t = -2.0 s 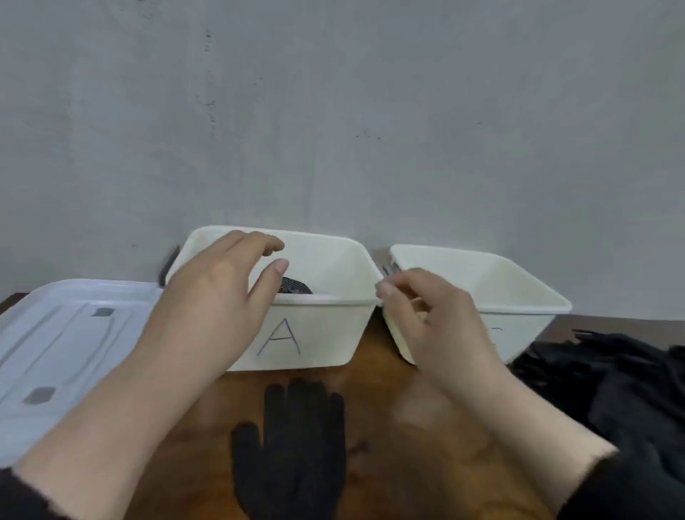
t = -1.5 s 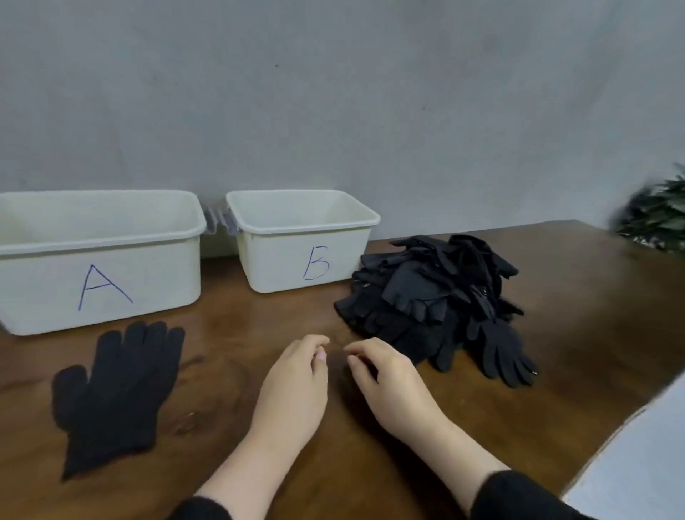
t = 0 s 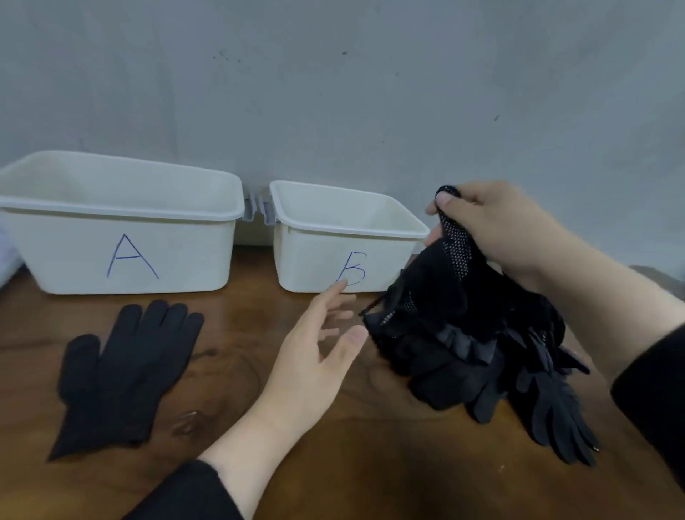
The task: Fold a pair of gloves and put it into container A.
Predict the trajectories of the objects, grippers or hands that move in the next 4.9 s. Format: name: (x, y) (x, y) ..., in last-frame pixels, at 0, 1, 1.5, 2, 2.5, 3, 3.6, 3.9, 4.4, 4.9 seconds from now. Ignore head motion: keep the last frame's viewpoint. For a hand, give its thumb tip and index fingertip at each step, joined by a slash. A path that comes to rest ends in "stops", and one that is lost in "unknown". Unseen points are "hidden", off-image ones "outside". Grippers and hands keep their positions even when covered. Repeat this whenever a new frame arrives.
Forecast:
black knit glove with white grip dots: (439, 263) (310, 327) (269, 278) (217, 301) (110, 364) (135, 359) (120, 366) stops
left hand: (365, 324)/(349, 281) (181, 325)/(201, 335) (96, 326)/(100, 360) (35, 311)/(52, 344) outside/(11, 328) (90, 356)/(103, 334) (83, 346)/(100, 338) (277, 375)/(286, 360) (368, 360)/(372, 348) (360, 358)/(366, 347)
right hand: (438, 195)/(426, 214) (310, 268)/(308, 277) (287, 269)/(277, 270) (216, 221)/(212, 232) (73, 460)/(72, 414) (97, 427)/(96, 389) (158, 388)/(154, 373) (304, 377)/(301, 357) (490, 297)/(491, 280) (511, 272)/(501, 284)

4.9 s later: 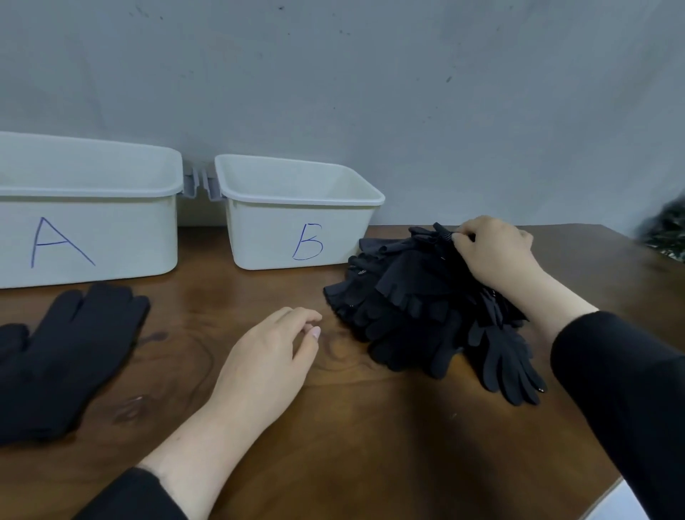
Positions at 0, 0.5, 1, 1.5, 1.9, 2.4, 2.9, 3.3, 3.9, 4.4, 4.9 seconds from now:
black knit glove with white grip dots: (64, 359) (64, 359) (64, 359) (64, 359) (64, 359) (58, 341) (52, 362) (180, 324) (202, 219) (192, 335) (194, 342)
black knit glove with white grip dots: (471, 249) (449, 172) (316, 311) (212, 301) (183, 333) (180, 344) stops
left hand: (314, 325)/(321, 315) (303, 315)/(311, 305) (267, 302)/(281, 285) (192, 359)/(212, 313) (134, 370)/(123, 386) (51, 422)/(46, 422) (21, 314)/(23, 334) (122, 313)/(177, 300) (78, 313)/(100, 299) (149, 360)/(166, 340) (160, 378)/(184, 347)
right hand: (463, 232)/(454, 244) (491, 136)/(475, 147) (307, 250)/(295, 264) (266, 300)/(239, 304) (161, 410)/(157, 393) (183, 396)/(174, 412) (176, 383)/(164, 385) (185, 328)/(168, 306) (207, 150)/(192, 148) (207, 396)/(193, 376) (190, 391)/(196, 391)

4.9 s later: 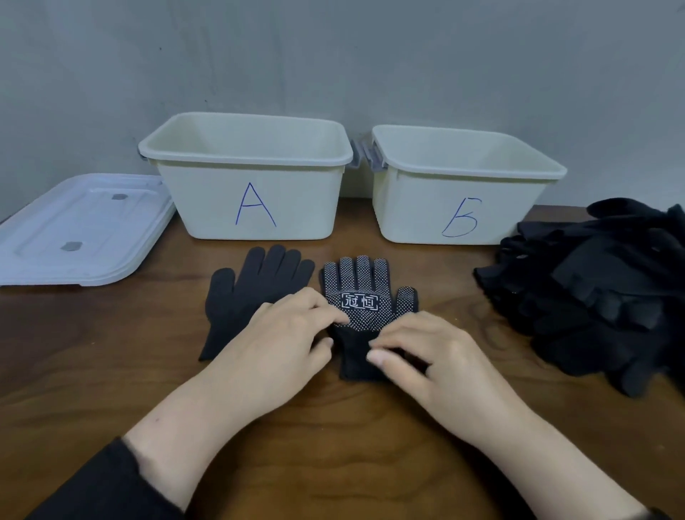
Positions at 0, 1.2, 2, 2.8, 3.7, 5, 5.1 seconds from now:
black knit glove with white grip dots: (364, 306) (379, 312) (372, 306) (376, 323) (367, 304) (328, 293) (339, 279)
black knit glove with white grip dots: (359, 370) (374, 354) (367, 322) (374, 330) (365, 315) (330, 302) (341, 288)
left hand: (340, 332)/(356, 308) (360, 346)/(370, 350) (349, 328)/(363, 315) (351, 327)/(360, 297) (349, 316)/(360, 293) (286, 240)/(301, 246) (263, 227)/(278, 231)
right hand: (373, 350)/(370, 351) (384, 370)/(378, 344) (382, 347)/(372, 320) (396, 330)/(387, 320) (356, 298)/(354, 285) (346, 277)/(325, 270) (356, 263)/(335, 257)

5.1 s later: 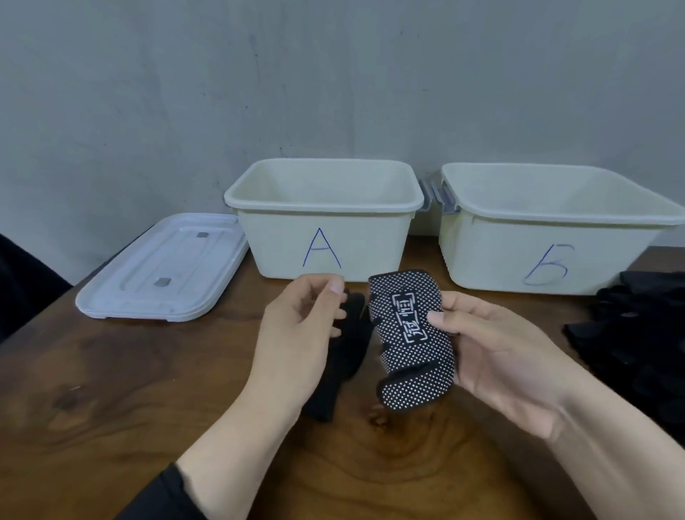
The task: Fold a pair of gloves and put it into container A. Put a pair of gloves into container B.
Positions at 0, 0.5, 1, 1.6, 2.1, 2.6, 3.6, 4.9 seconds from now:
black knit glove with white grip dots: (412, 338) (381, 127) (293, 179) (303, 187) hidden hidden hidden hidden
black knit glove with white grip dots: (412, 345) (393, 144) (301, 190) hidden hidden hidden hidden hidden
black fingerless glove: hidden hidden hidden hidden hidden hidden outside (451, 384)
left hand: (333, 278)/(347, 281) (268, 189)/(274, 188) (254, 188)/(254, 159) (265, 181)/(271, 160) (496, 301)/(509, 291) (539, 376)/(544, 357) (590, 376)/(591, 353) (405, 325)/(408, 298)
right hand: (429, 318)/(404, 308) (405, 112)/(395, 122) (304, 177)/(303, 182) (315, 127)/(310, 135) (509, 361)/(500, 346) (627, 390)/(611, 367) outside (491, 357)/(513, 331)

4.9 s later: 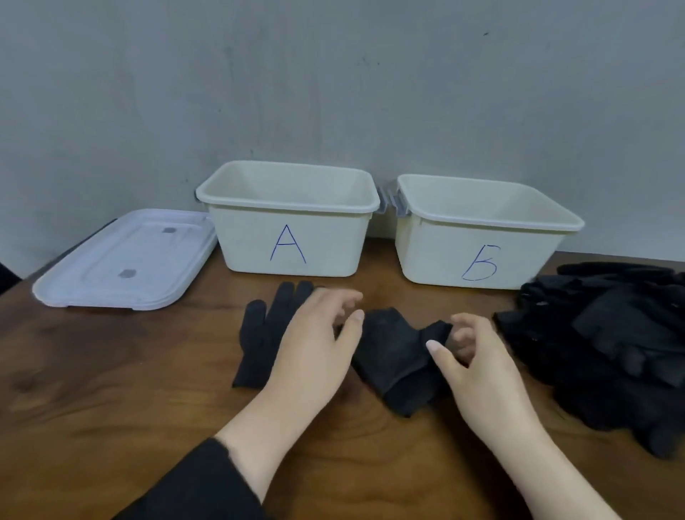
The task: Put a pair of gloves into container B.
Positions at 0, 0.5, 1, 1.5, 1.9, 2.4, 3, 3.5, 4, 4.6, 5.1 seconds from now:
black fingerless glove: (398, 359) (400, 323) (425, 317) (423, 323) (423, 323) (423, 323) (423, 323) (423, 323) (423, 323) (428, 358) (372, 336)
black fingerless glove with 5.11 strap: hidden hidden hidden hidden outside outside (480, 308) (420, 253) (430, 237) (423, 320) (362, 312)
left hand: (361, 308)/(363, 286) (409, 364)/(416, 338) (452, 367)/(443, 336) (461, 362)/(454, 340) (522, 380)/(524, 359) (508, 365)/(512, 346) (424, 320)/(432, 295) (336, 281)/(341, 265) (333, 287)/(339, 274) (417, 338)/(416, 318) (363, 337)/(362, 317)
right hand: (432, 337)/(450, 316) (430, 344)/(423, 340) (453, 334)/(441, 328) (563, 316)/(551, 307) outside outside (534, 255)/(501, 273) (467, 229)/(458, 199) (473, 211)/(453, 206) (445, 354)/(445, 330) (384, 343)/(383, 316)

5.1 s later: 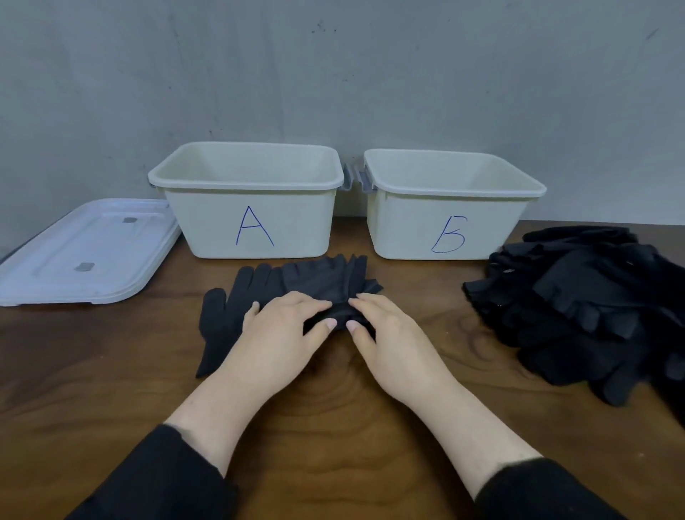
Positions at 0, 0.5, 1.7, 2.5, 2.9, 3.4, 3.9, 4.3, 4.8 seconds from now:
black fingerless glove: (340, 313) (310, 322) (270, 336) (295, 336) stops
black fingerless glove with 5.11 strap: (330, 289) (307, 293) (273, 298) (289, 306) stops
plain black knit glove: (230, 311) (244, 321) (192, 315) stops
black fleece glove: hidden hidden hidden hidden hidden (569, 293) (597, 253) (614, 245) (523, 289)
left hand: (330, 314)/(330, 296) (214, 303)/(211, 279) (248, 318)/(265, 310) (456, 339)/(455, 322) (454, 338)/(455, 319) (449, 336)/(451, 317) (442, 315)/(444, 293) (438, 312)/(439, 290) (449, 305)/(435, 257)
right hand: (352, 319)/(352, 293) (323, 333)/(319, 295) (279, 321)/(281, 314) (519, 302)/(521, 281) (556, 283)/(563, 278) (561, 292)/(565, 285) (636, 197)/(620, 201) (680, 173)/(652, 172) (544, 227)/(545, 234)

